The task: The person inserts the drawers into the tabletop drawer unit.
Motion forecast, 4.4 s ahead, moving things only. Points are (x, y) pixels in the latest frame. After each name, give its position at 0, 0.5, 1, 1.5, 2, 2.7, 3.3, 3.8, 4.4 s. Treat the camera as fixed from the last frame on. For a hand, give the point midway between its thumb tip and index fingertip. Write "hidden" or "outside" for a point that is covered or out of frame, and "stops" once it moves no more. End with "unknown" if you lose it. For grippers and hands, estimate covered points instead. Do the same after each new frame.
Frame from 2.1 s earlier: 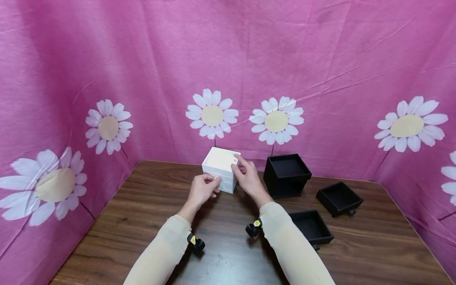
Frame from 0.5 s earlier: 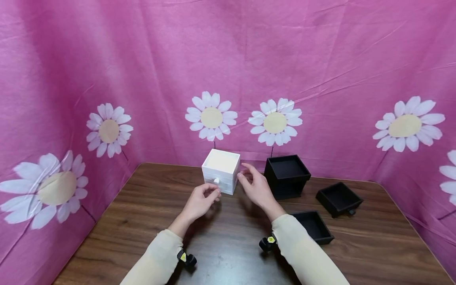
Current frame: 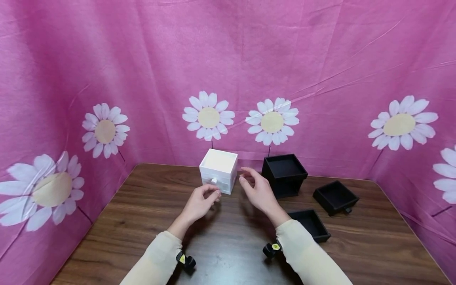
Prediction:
left hand: (223, 193) (229, 194) (236, 193) (242, 193) (246, 191) (253, 184) (261, 179) (265, 174) (269, 168)
right hand: (245, 175) (252, 176) (260, 179) (265, 180) (272, 184) (284, 190) (295, 195) (307, 203) (317, 216)

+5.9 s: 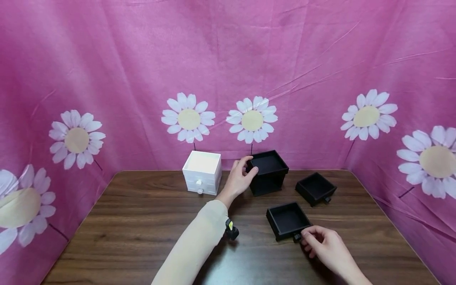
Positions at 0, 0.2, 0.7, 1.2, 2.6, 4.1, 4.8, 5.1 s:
black drawer with knob: (289, 221) (289, 221) (289, 220) (288, 219) (287, 217) (279, 202) (274, 198) (273, 196)
right hand: (308, 238) (305, 242) (300, 242) (299, 241) (298, 235) (291, 217) (285, 213) (284, 211)

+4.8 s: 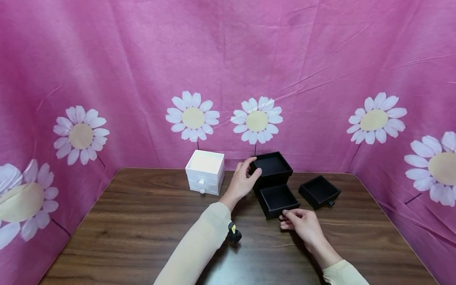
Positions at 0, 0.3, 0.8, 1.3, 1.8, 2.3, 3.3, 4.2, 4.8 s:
black drawer with knob: (279, 200) (277, 199) (277, 198) (277, 198) (276, 195) (274, 193) (272, 190) stops
right hand: (288, 215) (287, 213) (288, 213) (287, 212) (284, 211) (283, 208) (280, 200) (278, 195) (282, 198)

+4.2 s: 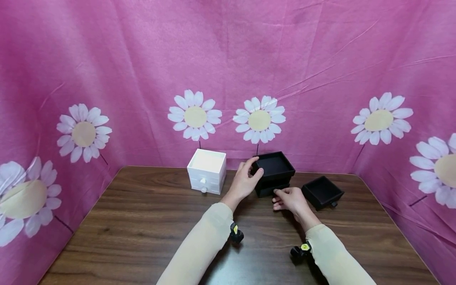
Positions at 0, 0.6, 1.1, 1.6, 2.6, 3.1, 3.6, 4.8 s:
right hand: (280, 196) (284, 198) (292, 202) (302, 206) (328, 209) (343, 207) (346, 206) (337, 209)

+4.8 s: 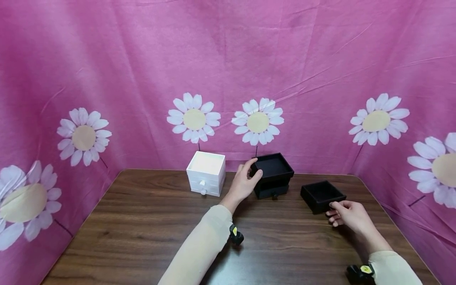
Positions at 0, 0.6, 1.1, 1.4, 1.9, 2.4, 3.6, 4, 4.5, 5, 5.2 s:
black drawer with knob: (323, 196) (323, 198) (315, 200) (313, 199) (307, 199) (297, 198) (285, 195) stops
right hand: (336, 209) (335, 211) (329, 215) (325, 214) (318, 214) (307, 213) (294, 210) (292, 210) stops

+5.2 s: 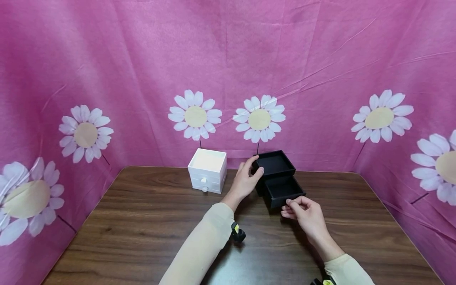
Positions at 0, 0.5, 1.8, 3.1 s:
black drawer with knob: (284, 191) (284, 190) (281, 185) (277, 181)
right hand: (292, 205) (292, 203) (287, 194) (283, 188)

